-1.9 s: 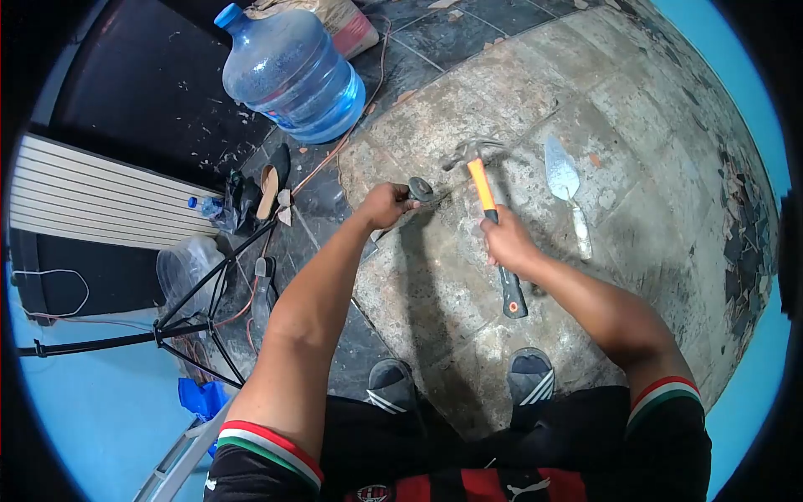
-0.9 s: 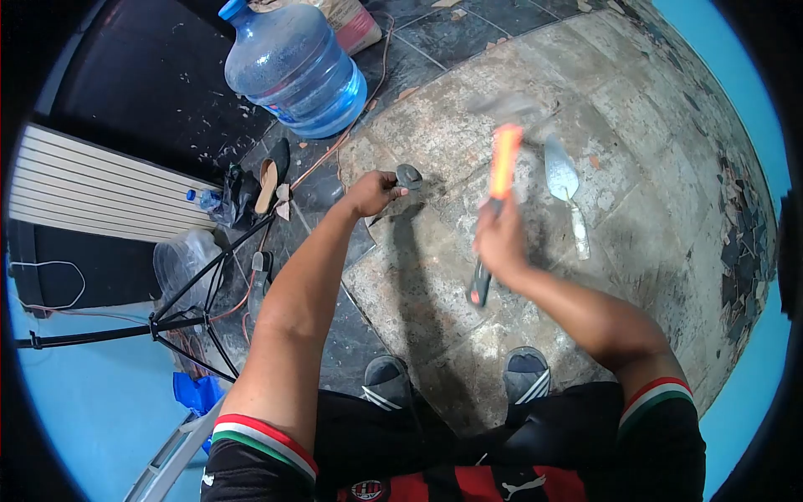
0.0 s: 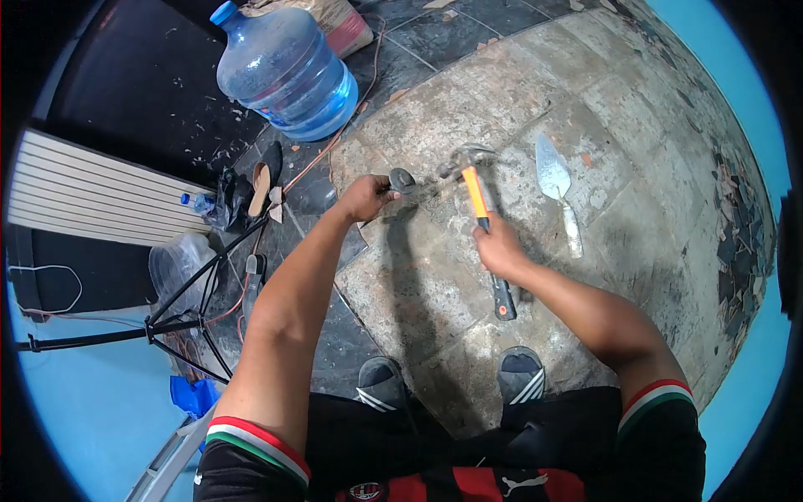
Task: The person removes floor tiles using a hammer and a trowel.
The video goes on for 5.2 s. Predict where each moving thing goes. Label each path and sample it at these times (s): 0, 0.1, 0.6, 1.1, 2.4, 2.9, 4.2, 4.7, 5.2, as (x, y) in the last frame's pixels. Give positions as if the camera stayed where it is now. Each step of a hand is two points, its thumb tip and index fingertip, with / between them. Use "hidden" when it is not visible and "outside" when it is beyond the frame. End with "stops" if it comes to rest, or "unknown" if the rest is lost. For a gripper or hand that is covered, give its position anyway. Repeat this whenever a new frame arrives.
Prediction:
claw hammer with orange and black handle: (483, 222) (489, 223) (500, 166) (461, 165) (513, 195) (524, 175) (557, 153) (518, 188) (473, 260)
chisel with round hand guard: (384, 190) (375, 181) (373, 174) (384, 174) (391, 195) (398, 197) (395, 195) (394, 192) (362, 215)
left hand: (398, 196)/(393, 189) (390, 188)/(385, 182) (387, 177)/(381, 172) (396, 179)/(389, 173) (406, 202)/(397, 197) (411, 206)/(405, 198) (407, 202)/(404, 192) (406, 201)/(402, 193) (369, 224)/(368, 216)
right hand: (475, 228)/(479, 227) (481, 230)/(486, 232) (485, 165)/(491, 170) (453, 167)/(454, 172) (501, 193)/(503, 196) (506, 176)/(506, 180) (547, 143)/(539, 156) (505, 185)/(502, 195) (467, 265)/(472, 272)

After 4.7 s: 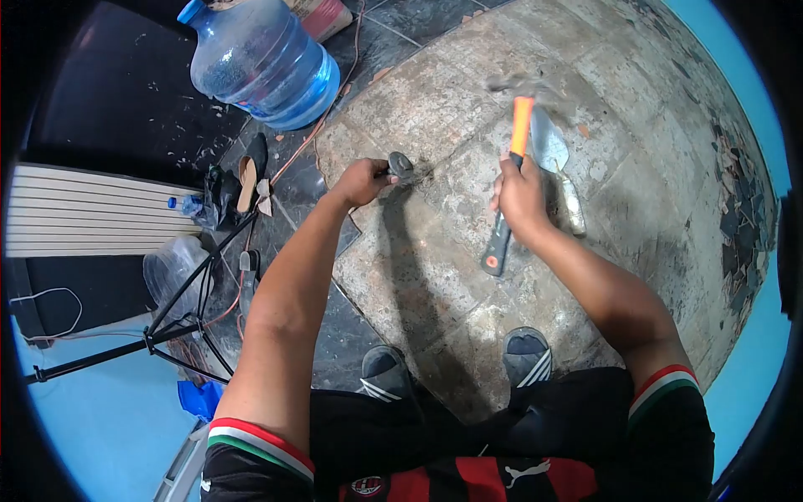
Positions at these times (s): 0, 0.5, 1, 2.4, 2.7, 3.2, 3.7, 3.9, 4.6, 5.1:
claw hammer with orange and black handle: (514, 163) (471, 241) (486, 269) (482, 278) (489, 272) (441, 216) (418, 215) (417, 221) (399, 177) (439, 163)
chisel with round hand guard: (383, 174) (351, 201) (370, 222) (346, 141) (355, 143) (349, 140) (358, 144) (356, 144) stops
large squarish dark tile piece: (349, 231) (349, 231) (359, 260) (347, 235) stops
left hand: (396, 183)/(391, 175) (360, 210)/(358, 201) (373, 230)/(370, 226) (358, 147)/(362, 133) (373, 140)/(372, 128) (362, 134)/(362, 120) (373, 140)/(375, 125) (371, 140)/(371, 125) (369, 139)/(369, 132) (364, 137)/(364, 130)
right hand: (500, 161)/(497, 172) (465, 247)/(470, 254) (482, 291)/(494, 283) (481, 298)/(493, 284) (483, 284)/(484, 280) (429, 224)/(431, 220) (406, 213)/(408, 210) (405, 222)/(407, 220) (388, 167)/(389, 173) (432, 144)/(426, 156)

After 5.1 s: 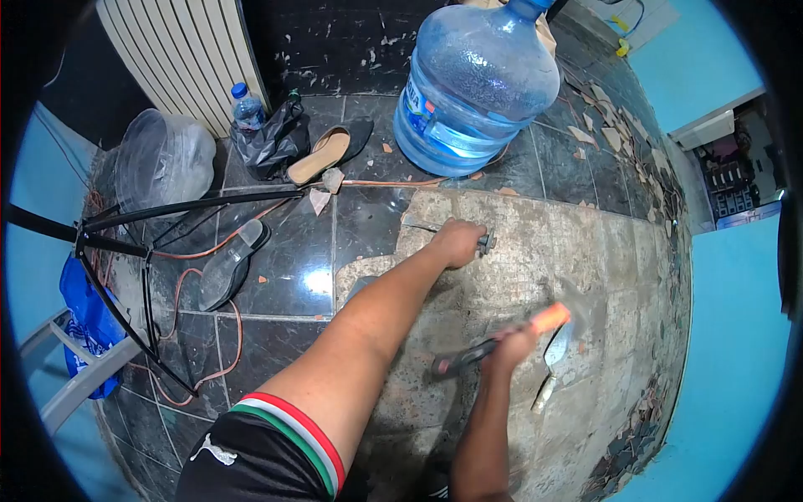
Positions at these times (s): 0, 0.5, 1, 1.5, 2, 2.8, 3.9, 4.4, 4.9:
claw hammer with orange and black handle: (521, 334) (560, 344) (560, 341) (556, 340) (514, 353) (527, 337) (495, 325) (481, 322) (481, 358)
chisel with round hand guard: (457, 236) (455, 241) (455, 242) (455, 243) (455, 244) (455, 241) (450, 247) (428, 234) (449, 252)
medium irregular dark tile piece: hidden hidden hidden hidden hidden hidden hidden (380, 225) (388, 241)
left hand: (473, 247)/(477, 239) (467, 250)/(475, 244) (470, 250)/(474, 245) (471, 250)/(474, 245) (468, 257)/(474, 249) (468, 252)/(473, 247) (461, 255)/(464, 252) (437, 240)/(441, 235) (464, 265)/(466, 256)
right hand: (528, 317)/(516, 320) (572, 334)/(563, 336) (576, 331)/(565, 333) (566, 330)/(556, 334) (521, 342)/(508, 351) (534, 327)/(522, 333) (498, 312)/(489, 321) (483, 307)/(470, 316) (479, 338)/(472, 352)

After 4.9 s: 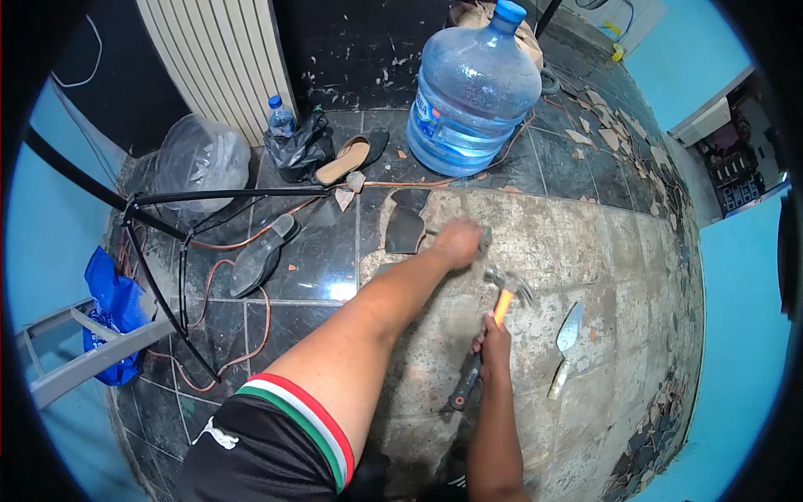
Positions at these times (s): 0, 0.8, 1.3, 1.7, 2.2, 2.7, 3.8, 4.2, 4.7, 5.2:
claw hammer with orange and black handle: (493, 329) (451, 391) (431, 423) stops
chisel with round hand guard: (459, 237) (377, 217) (379, 247) (418, 344) outside (443, 486) (410, 433) (418, 424) (453, 433) (504, 438)
pointed trowel with white handle: (567, 348) (567, 348) (567, 348) (569, 346) (393, 327) (407, 327) (376, 224) (395, 242) (563, 297) (602, 375)
large squarish dark tile piece: (383, 269) (383, 269) (383, 269) (383, 269) (383, 269) (442, 287) hidden hidden hidden hidden
left hand: (473, 248)/(475, 240) (390, 224)/(378, 218) (385, 259)/(378, 254) (435, 367)/(420, 350) outside outside (462, 491)/(473, 471) (459, 484)/(483, 460) (454, 478)/(501, 452) (485, 466)/(520, 434)
right hand: (490, 313)/(484, 327) (442, 389)/(450, 391) (511, 403)/(514, 393) (553, 368)/(567, 363) (393, 340)/(396, 341) (414, 340)/(407, 344) (379, 231)/(372, 240) (399, 254)/(391, 259) (556, 306)/(555, 310) (594, 377)/(595, 379)

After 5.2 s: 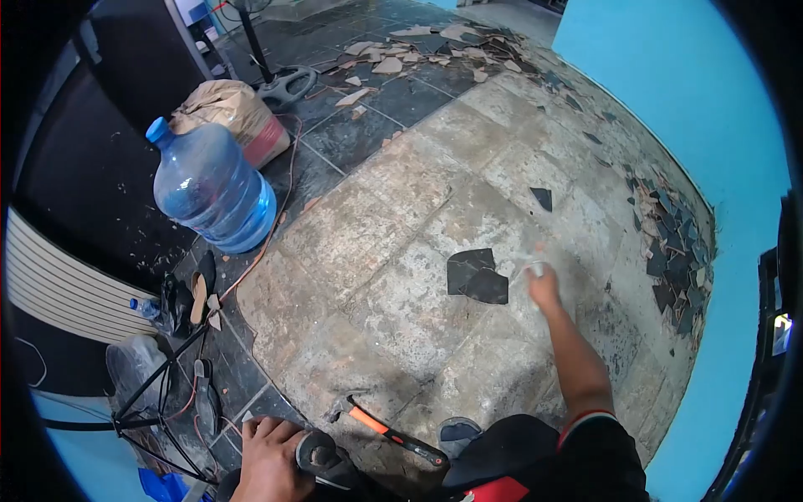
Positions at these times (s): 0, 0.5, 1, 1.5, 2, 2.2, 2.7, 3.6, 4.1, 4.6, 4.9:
claw hammer with orange and black handle: (388, 432) (388, 432) (388, 432) (388, 432) (388, 432) (388, 432) (388, 432) (388, 432) (388, 432) (370, 443) (378, 417)
chisel with round hand guard: (296, 444) (346, 432) (340, 428) (346, 413) (352, 405) (335, 415) (336, 418) (339, 438) (304, 365) (278, 355) (285, 348)
pointed trowel with white handle: (527, 266) (462, 303) (617, 263) (541, 218) (589, 262) (555, 228) (612, 233) (571, 297) stops
medium irregular dark tile piece: (477, 276) (477, 276) (633, 250) (640, 242) (640, 242) (640, 242) (640, 242) hidden hidden hidden hidden
small triangular dark tile piece: (542, 198) (542, 198) (542, 198) (542, 198) (542, 198) (542, 198) (618, 203) hidden hidden hidden hidden
left hand: (303, 472)/(314, 436) (363, 457)/(373, 432) (344, 454)/(356, 425) (354, 437)/(362, 407) (363, 423)/(369, 399) (345, 433)/(348, 418) (345, 439)/(346, 404) (348, 458)/(353, 434) (312, 373)/(316, 361) (294, 363)/(298, 352) (295, 355)/(300, 345)
right hand: (527, 271)/(534, 270) (474, 327)/(478, 320) (610, 281)/(615, 279) (544, 227)/(544, 230) (588, 282)/(593, 277) (562, 247)/(562, 246) (591, 236)/(594, 243) (426, 388)/(435, 381) (401, 443)/(402, 430) (394, 451)/(388, 433) (406, 422)/(403, 420)

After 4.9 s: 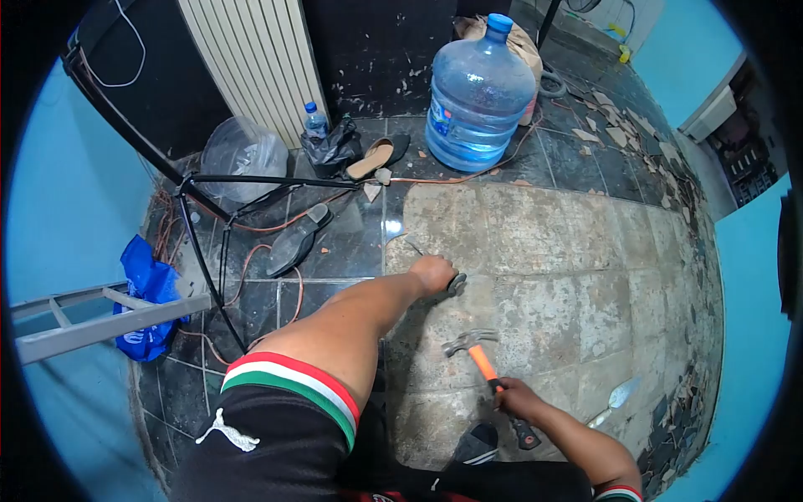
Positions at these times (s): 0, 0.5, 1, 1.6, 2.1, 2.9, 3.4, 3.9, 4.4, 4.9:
claw hammer with orange and black handle: (494, 382) (559, 281) (470, 329) (455, 330) (458, 331) (458, 324) (465, 323) (467, 316) (467, 312) (474, 312)
chisel with round hand guard: (434, 267) (441, 255) (441, 255) (441, 254) (443, 254) (406, 235) (453, 241) (402, 188) (440, 211) (435, 220)
long beige tile shard: hidden hidden hidden hidden hidden (388, 198) (397, 198) (412, 207) (449, 260) (450, 262)
small beige tile fragment: (383, 176) (383, 176) (383, 176) (383, 176) (383, 176) (383, 176) (383, 176) (383, 176) (383, 176) (422, 195)
left hand: (439, 280)/(448, 276) (449, 263)/(457, 260) (452, 265)/(458, 261) (450, 261)/(459, 254) (453, 259)/(462, 252) (423, 246)/(423, 238) (450, 262)/(463, 255) (418, 198)/(418, 182) (440, 218)/(451, 207) (443, 231)/(448, 221)
right hand: (495, 401)/(494, 397) (547, 281)/(550, 283) (464, 322)/(460, 329) (451, 324)/(454, 325) (450, 323)/(455, 325) (450, 319)/(449, 324) (459, 316)/(457, 319) (460, 310)/(458, 316) (461, 306)/(459, 311) (468, 305)/(467, 310)

